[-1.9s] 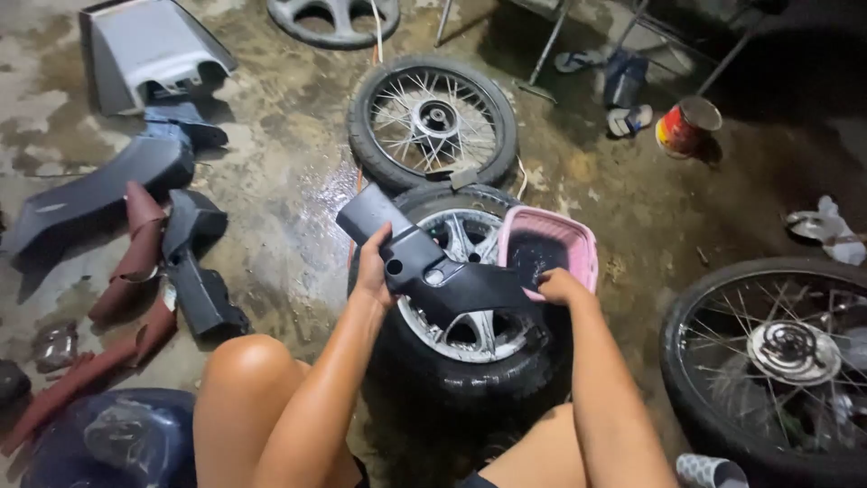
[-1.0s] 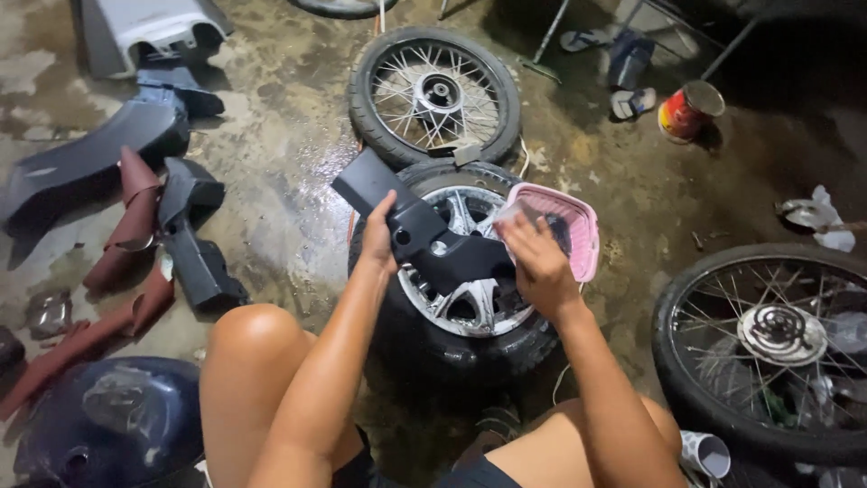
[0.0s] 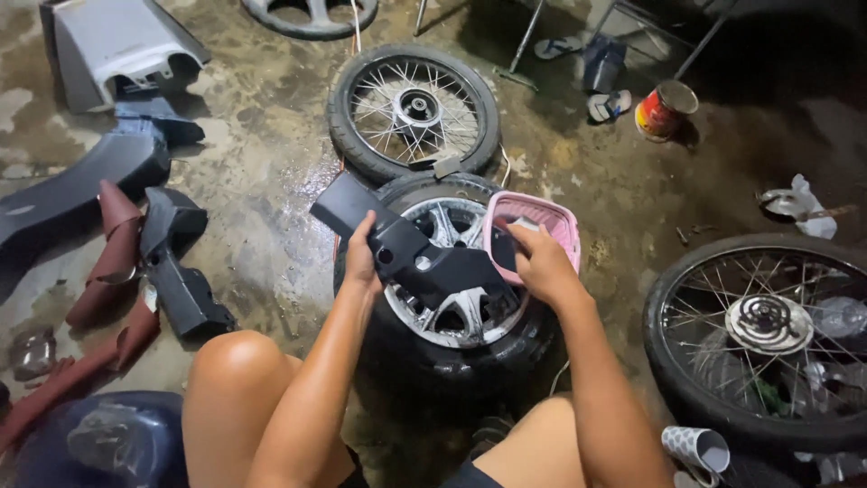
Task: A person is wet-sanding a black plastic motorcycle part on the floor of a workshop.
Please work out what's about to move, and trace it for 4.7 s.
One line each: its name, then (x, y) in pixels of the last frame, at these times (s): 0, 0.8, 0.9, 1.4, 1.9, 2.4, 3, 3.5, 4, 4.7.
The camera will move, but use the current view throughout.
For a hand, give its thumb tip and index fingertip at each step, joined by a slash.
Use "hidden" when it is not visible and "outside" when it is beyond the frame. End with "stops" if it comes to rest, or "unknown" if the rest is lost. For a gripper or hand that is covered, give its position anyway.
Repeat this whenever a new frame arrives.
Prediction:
black plastic motorcycle panel: (405, 253) (414, 260) (418, 260) (418, 264) (416, 268) (412, 255) (404, 261) (435, 244) (390, 296) (406, 305)
folded piece of maroon sandpaper: (516, 228) (471, 253) (472, 257) (471, 248) (460, 235) (463, 233) hidden hidden hidden (540, 250)
left hand: (376, 211)/(391, 221) (393, 211)/(403, 226) (401, 212)/(409, 229) (401, 210)/(405, 226) (380, 196)/(402, 223) (383, 208)/(385, 215) (385, 196)/(380, 188) (448, 280)/(394, 218) (387, 285)/(369, 265) (400, 289)/(387, 284)
right hand: (517, 249)/(503, 227) (475, 272)/(463, 256) (471, 276)/(458, 259) (477, 274)/(466, 247) (458, 252)/(451, 226) (420, 316)/(458, 220) (404, 338)/(413, 262) (394, 316)/(425, 274) (420, 357)/(428, 327) (537, 269)/(539, 246)

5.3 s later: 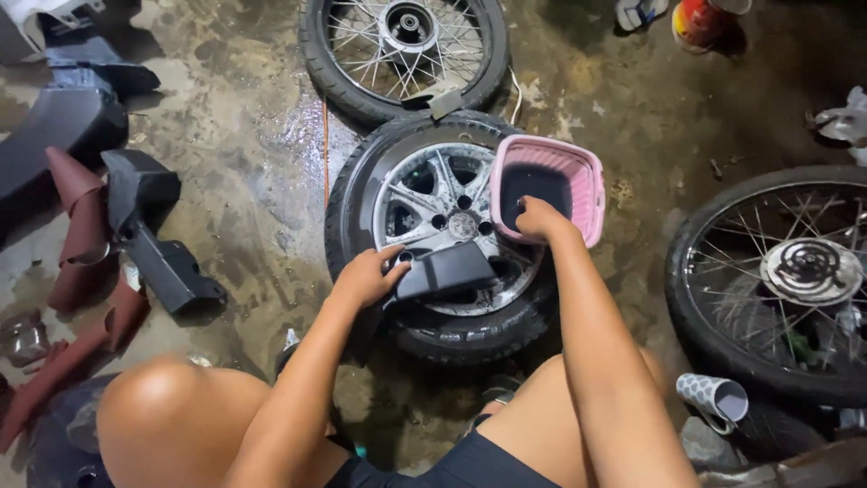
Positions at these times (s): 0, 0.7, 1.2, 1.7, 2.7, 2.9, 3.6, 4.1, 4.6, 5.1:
black plastic motorcycle panel: (409, 278) (422, 279) (421, 283) (421, 285) (423, 278) stops
folded piece of maroon sandpaper: (522, 205) (498, 214) (454, 268) (453, 275) (458, 275) (476, 269) (463, 285) (488, 271) (465, 252) (449, 276)
left hand: (406, 263)/(403, 249) (420, 267)/(420, 247) (428, 316)/(426, 259) (427, 315)/(425, 261) (427, 312)/(425, 259) (428, 316)/(425, 260) (420, 305)/(423, 261) (425, 314)/(422, 260) stops
right hand: (526, 217)/(520, 202) (500, 232)/(492, 209) (447, 335)/(435, 263) (406, 364)/(435, 272) (423, 299)/(444, 265) (433, 275)/(461, 255) (412, 303)/(457, 277) (435, 274)/(480, 258) (427, 273)/(453, 245) (407, 339)/(436, 272)

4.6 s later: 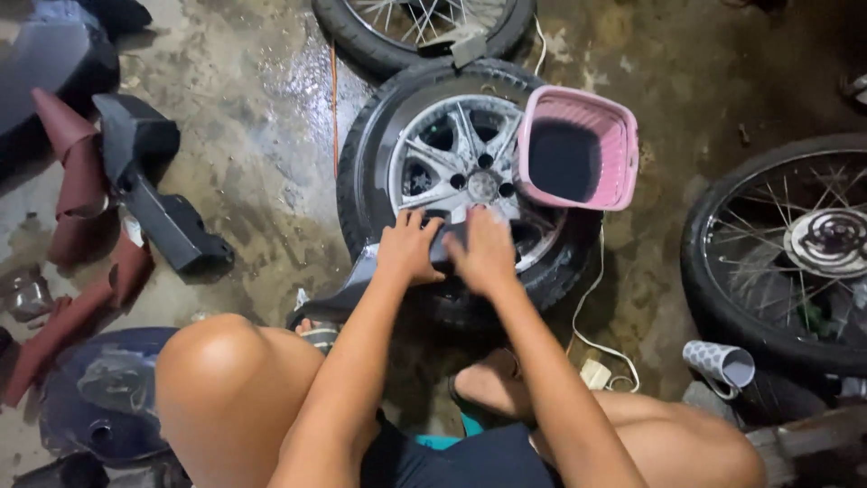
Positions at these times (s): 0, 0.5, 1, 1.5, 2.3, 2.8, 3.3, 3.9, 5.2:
folded piece of maroon sandpaper: (485, 217) (469, 242) (467, 231) (459, 227) (462, 242) (463, 251) (491, 214) (493, 218) (473, 240)
left hand: (442, 278)/(440, 223) (443, 277)/(438, 223) (445, 268)/(442, 221) (439, 264)/(432, 212) (434, 250)/(436, 216) (446, 279)/(435, 214) (446, 280)/(434, 215) (446, 281)/(433, 214) (437, 275)/(431, 217)
right hand: (444, 238)/(472, 209) (424, 305)/(454, 237) (430, 268)/(454, 223) (417, 268)/(445, 221) (417, 277)/(446, 233) (431, 288)/(452, 245) (455, 234)/(480, 207) (454, 242)/(483, 206) (423, 271)/(464, 230)

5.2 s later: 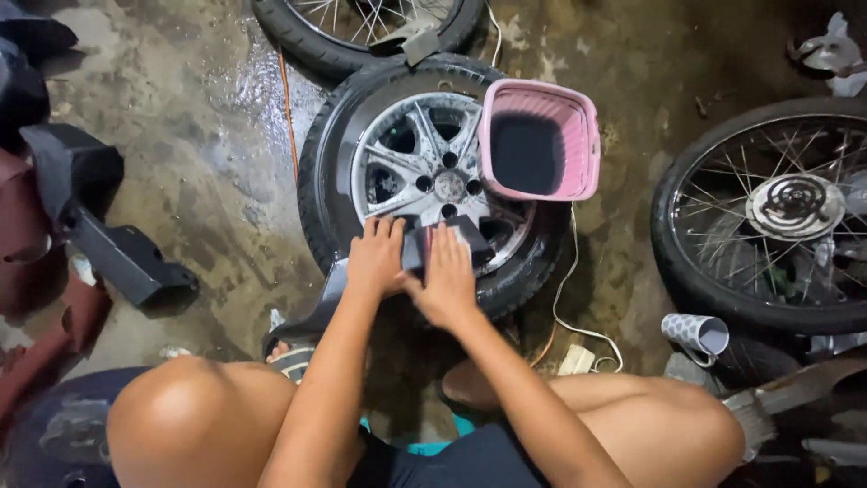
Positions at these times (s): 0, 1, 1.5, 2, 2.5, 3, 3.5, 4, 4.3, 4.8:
folded piece of maroon sandpaper: (444, 240) (471, 215) (450, 215) (553, 193) (514, 160) (512, 161) (513, 185) (466, 220) (447, 218) (446, 246)
right hand: (396, 276)/(434, 230) (420, 238)/(464, 206) (417, 238)/(435, 205) (570, 171)/(557, 168) (524, 139)/(520, 140) (513, 146)/(512, 150) (483, 172)/(493, 170) (420, 293)/(445, 210) (415, 299)/(427, 209) (413, 346)/(429, 244)

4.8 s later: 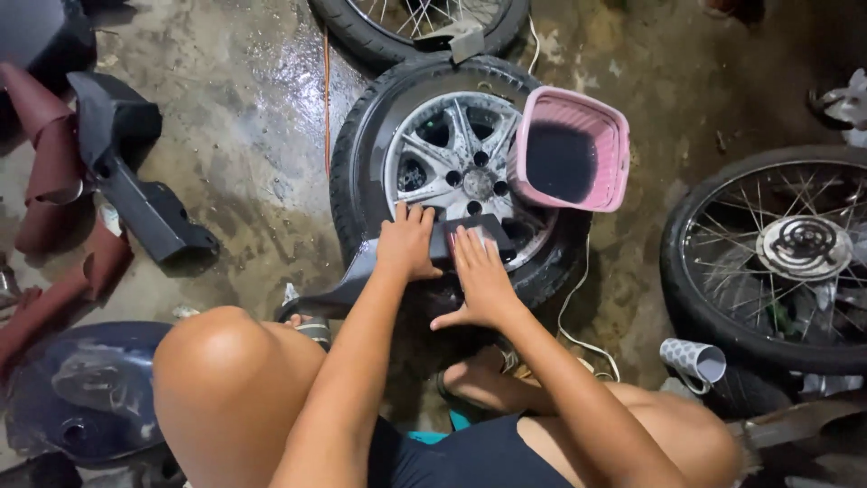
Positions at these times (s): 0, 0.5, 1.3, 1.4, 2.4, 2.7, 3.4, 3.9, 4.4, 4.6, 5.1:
folded piece of maroon sandpaper: (471, 241) (468, 225) (472, 240) (462, 219) (471, 237) (462, 223) (503, 228) (493, 228) (491, 221) (469, 234) (558, 244)
right hand: (428, 334)/(454, 238) (423, 311)/(451, 222) (439, 319)/(454, 234) (434, 286)/(446, 212) (410, 311)/(451, 226) (428, 294)/(445, 215) (444, 287)/(486, 215) (437, 298)/(473, 217) (442, 293)/(474, 206) (430, 314)/(451, 226) (541, 271)/(552, 236)

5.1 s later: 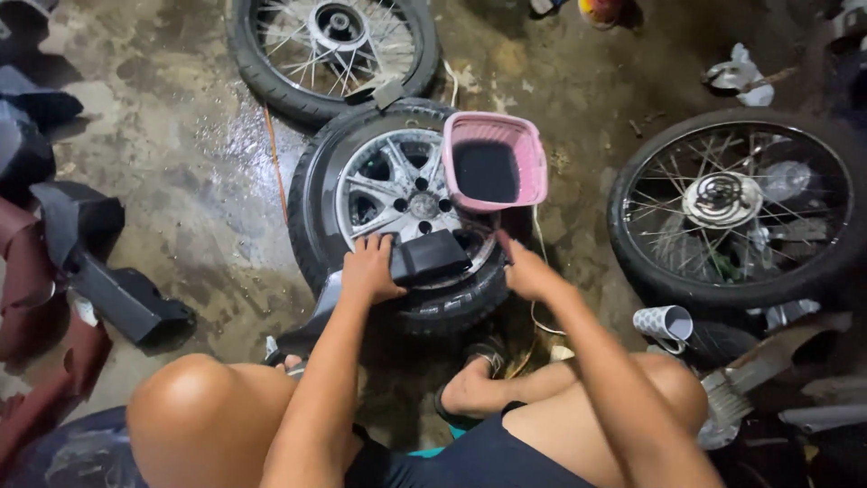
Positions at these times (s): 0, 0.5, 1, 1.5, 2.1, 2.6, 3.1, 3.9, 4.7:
black plastic motorcycle panel: (402, 262) (383, 265) (372, 259) (384, 249) (363, 233) (408, 200) (428, 180) (438, 195) (428, 183)
folded piece of maroon sandpaper: (504, 241) (526, 201) (479, 203) (452, 201) (465, 181) (490, 147) (478, 140) (462, 129) (469, 142)
left hand: (406, 295)/(387, 237) (390, 297)/(377, 240) (386, 291)/(369, 231) (398, 280)/(366, 220) (364, 264)/(341, 192) (438, 241)/(380, 170) (437, 213)/(420, 163) (456, 221)/(447, 162) (441, 206)/(427, 171)
right hand: (495, 268)/(497, 235) (518, 223)/(511, 185) (451, 247)/(447, 180) (439, 234)/(438, 183) (435, 208)/(439, 158) (463, 170)/(467, 123) (414, 211)/(463, 135) (442, 154)/(449, 121) (430, 185)/(456, 136)

